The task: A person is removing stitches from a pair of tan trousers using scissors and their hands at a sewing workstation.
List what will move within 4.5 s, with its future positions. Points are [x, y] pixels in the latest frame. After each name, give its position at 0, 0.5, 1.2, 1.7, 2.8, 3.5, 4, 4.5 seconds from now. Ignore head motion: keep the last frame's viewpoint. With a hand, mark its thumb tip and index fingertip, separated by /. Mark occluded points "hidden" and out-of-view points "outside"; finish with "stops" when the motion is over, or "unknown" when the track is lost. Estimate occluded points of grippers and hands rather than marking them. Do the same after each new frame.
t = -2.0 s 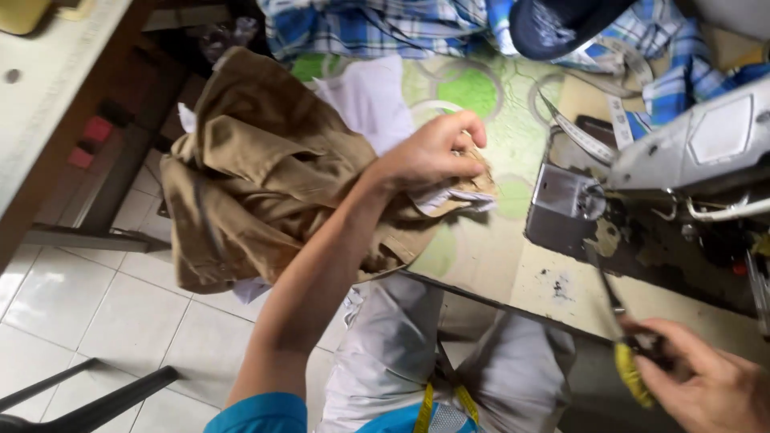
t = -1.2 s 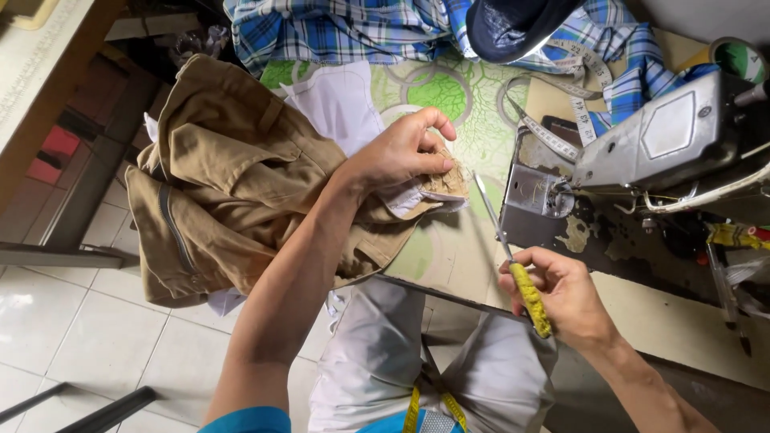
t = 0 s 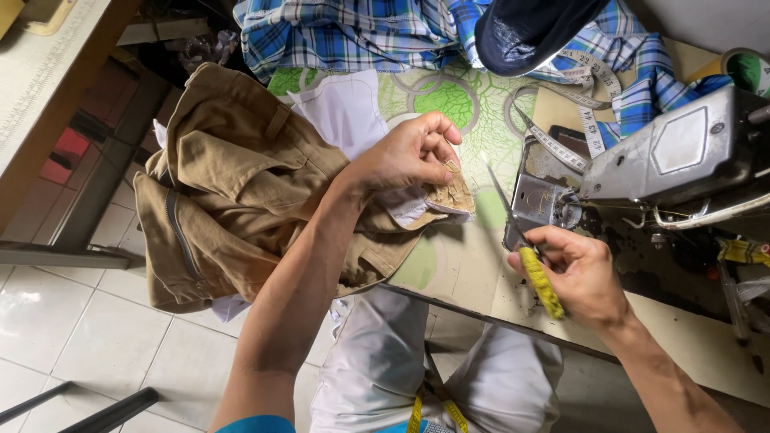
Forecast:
tan trousers: [257, 192] [257, 195] [258, 191] [261, 195] [264, 192] [313, 257] outside [299, 419]
scissors with yellow-wrapped handles: [522, 241] [509, 260] [499, 234] [544, 286] [648, 306] hidden hidden [676, 304]
left hand: [451, 180]/[459, 143] [444, 138]/[437, 114] [435, 119]/[429, 108] [461, 174]/[461, 171] [467, 167]/[445, 182] [461, 268]/[459, 262] [285, 339]/[266, 340] [116, 413]/[70, 415]
right hand: [512, 263]/[511, 258] [503, 271]/[501, 294] [493, 243]/[484, 261] [531, 312]/[528, 300] [652, 348]/[670, 329] [481, 287]/[500, 246] [332, 346]/[358, 318] [408, 285]/[405, 316]

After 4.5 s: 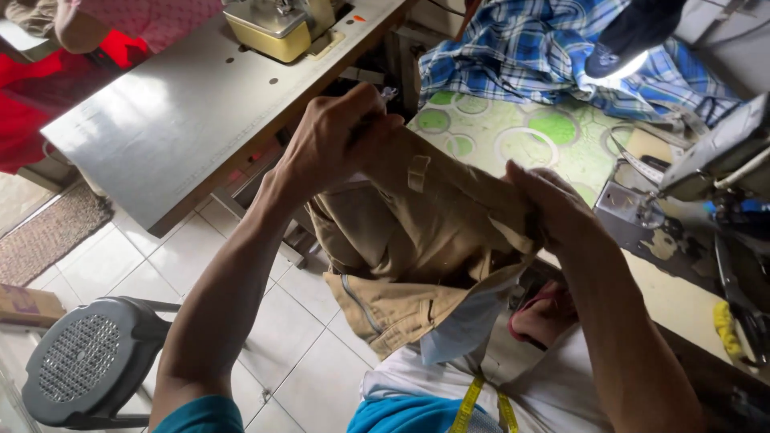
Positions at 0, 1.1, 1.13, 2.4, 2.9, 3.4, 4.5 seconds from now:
tan trousers: [421, 241] [565, 290] [567, 290] [567, 308] [561, 304] stops
left hand: [397, 121]/[377, 121] [586, 216]/[552, 191] [592, 217]/[558, 194] [625, 238]/[638, 235] [609, 243]/[623, 231] [637, 254]/[658, 242] [635, 236]/[628, 240]
right hand: [515, 160]/[505, 197] [676, 269]/[674, 256] [674, 271]/[675, 259] [648, 266]/[653, 278] [631, 261]/[628, 264] [635, 259]/[632, 267] [627, 266]/[634, 245]

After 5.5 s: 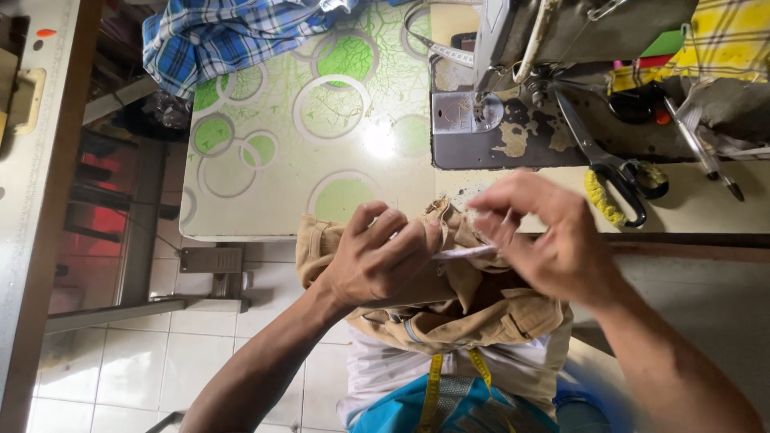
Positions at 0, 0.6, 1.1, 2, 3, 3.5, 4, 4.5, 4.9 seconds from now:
tan trousers: [436, 291] [414, 295] [424, 308] [420, 312] [419, 307] [421, 308] [420, 306] [416, 304] [420, 297]
left hand: [435, 232]/[437, 232] [429, 368]/[449, 337] [416, 286]/[420, 270] [440, 285]/[426, 280] [436, 277]/[425, 280] [424, 266]/[422, 278] [429, 263]/[413, 276] [434, 264]/[419, 279] [410, 239]/[412, 258]
right hand: [472, 221]/[464, 211] [430, 236]/[435, 243] [446, 266]/[443, 262] [428, 278]/[432, 270] [433, 273]/[434, 266] [432, 270]/[434, 272] [429, 268]/[431, 272] [422, 254]/[432, 266] [435, 203]/[440, 220]

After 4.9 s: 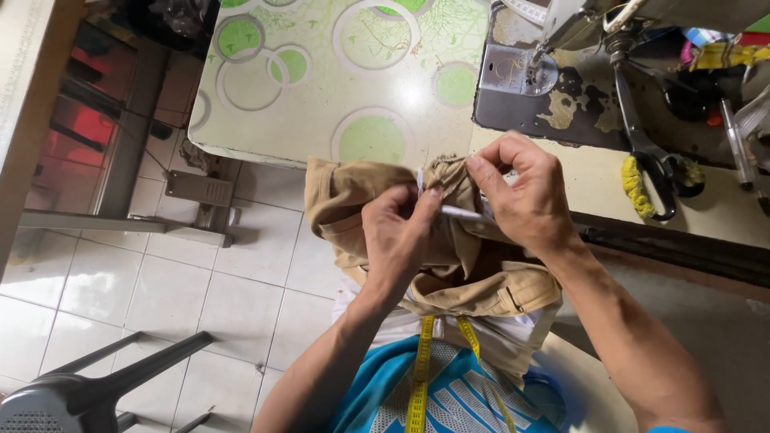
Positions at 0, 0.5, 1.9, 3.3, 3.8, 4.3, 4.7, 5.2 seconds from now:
tan trousers: [436, 247] [441, 232] [420, 192] [449, 223] [446, 221] [448, 221] [452, 218] [473, 222]
left hand: [438, 186]/[436, 206] [445, 182]/[445, 183] [417, 164]/[436, 138] [416, 180]/[428, 166] [477, 177]/[462, 168] [403, 188]/[402, 184] [409, 180]/[405, 178] [394, 167]/[406, 168]
right hand: [472, 153]/[473, 172] [461, 137]/[469, 147] [459, 120]/[459, 120] [511, 178]/[499, 177] [497, 143]/[491, 137] [557, 191]/[546, 195] [564, 190]/[554, 197] [587, 218]/[584, 200]

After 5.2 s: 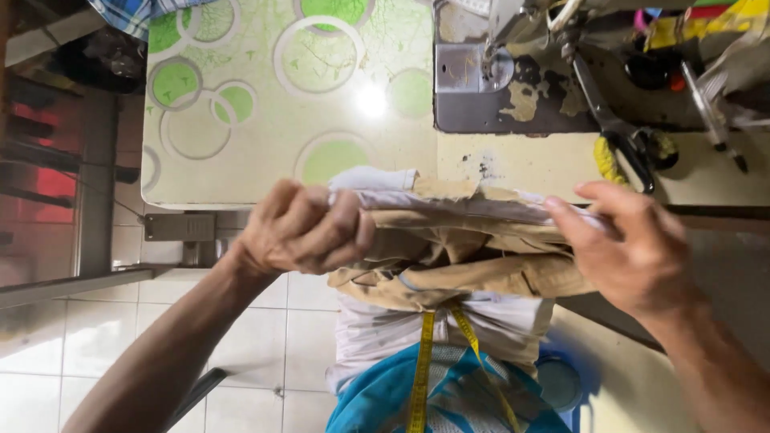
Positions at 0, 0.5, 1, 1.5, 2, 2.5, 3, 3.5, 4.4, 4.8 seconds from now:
tan trousers: [448, 244] [424, 260] [428, 260] [433, 253] [427, 256] [432, 262] stops
left hand: [355, 205]/[367, 207] [352, 223]/[371, 222] [414, 252]/[408, 224] [420, 250]/[423, 252] [416, 261]/[424, 248] [438, 242]/[423, 234] [432, 218]/[433, 221] [436, 233]/[444, 222] [437, 223]/[436, 231] [426, 228]/[433, 232]
right hand: [563, 214]/[557, 198] [515, 268]/[516, 215] [445, 218]/[442, 205] [443, 211]/[432, 216] [438, 242]/[453, 231] [453, 233]/[452, 223] [455, 230]/[459, 229] [452, 229]/[460, 232] [453, 227]/[458, 227] [450, 230]/[454, 230]

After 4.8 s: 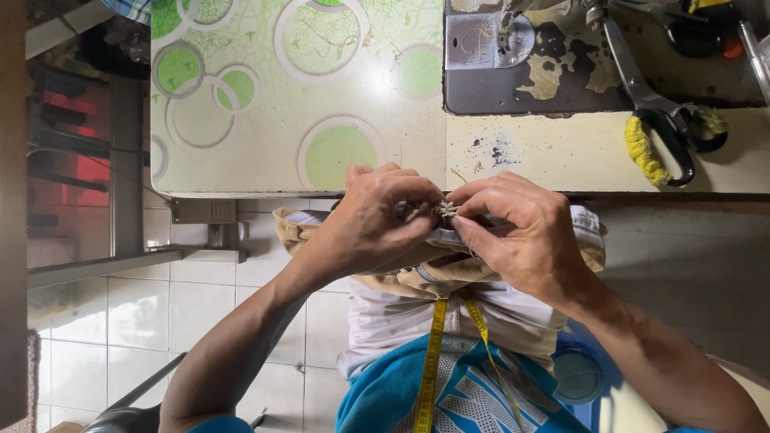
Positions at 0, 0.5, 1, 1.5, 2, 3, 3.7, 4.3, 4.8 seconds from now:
tan trousers: [436, 257] [436, 256] [438, 257] [435, 257] [433, 256] [432, 262] [436, 266] [240, 320] [371, 210]
left hand: [429, 218]/[437, 221] [441, 216]/[436, 224] [449, 212]/[431, 222] [441, 242]/[434, 222] [425, 246]/[424, 233] [453, 239]/[450, 244] [448, 229]/[453, 231] [212, 126]/[201, 168] [478, 122]/[479, 110]
right hand: [454, 220]/[458, 220] [456, 220]/[459, 218] [456, 215]/[454, 211] [465, 219]/[471, 222] [470, 235]/[473, 228] [459, 243]/[461, 244] [470, 233]/[468, 234] [244, 154]/[267, 168] [491, 138]/[505, 144]

